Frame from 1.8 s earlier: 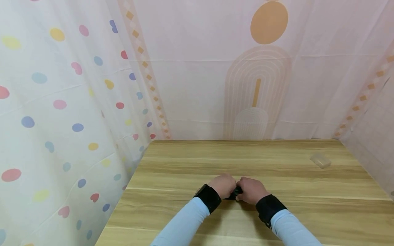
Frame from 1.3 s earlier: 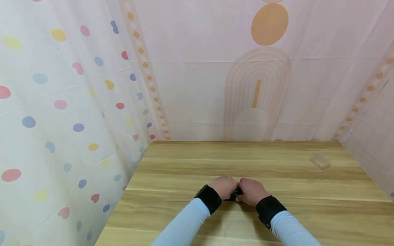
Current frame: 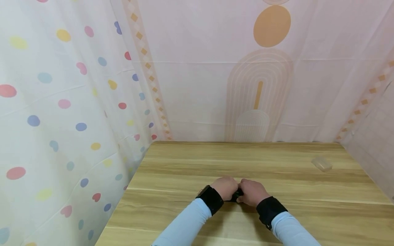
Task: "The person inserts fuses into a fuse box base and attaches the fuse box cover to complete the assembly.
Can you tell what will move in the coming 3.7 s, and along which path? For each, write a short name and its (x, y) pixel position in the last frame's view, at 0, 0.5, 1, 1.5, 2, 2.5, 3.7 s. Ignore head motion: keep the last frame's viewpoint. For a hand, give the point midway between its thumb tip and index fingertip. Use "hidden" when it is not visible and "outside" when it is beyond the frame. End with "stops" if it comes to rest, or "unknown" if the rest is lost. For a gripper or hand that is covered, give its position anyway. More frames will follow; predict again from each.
right hand: (229, 196) (228, 196) (227, 195) (234, 190) (241, 187) (248, 185) (273, 176)

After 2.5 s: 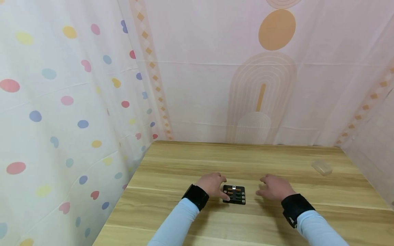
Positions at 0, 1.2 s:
right hand: (249, 186) (274, 178)

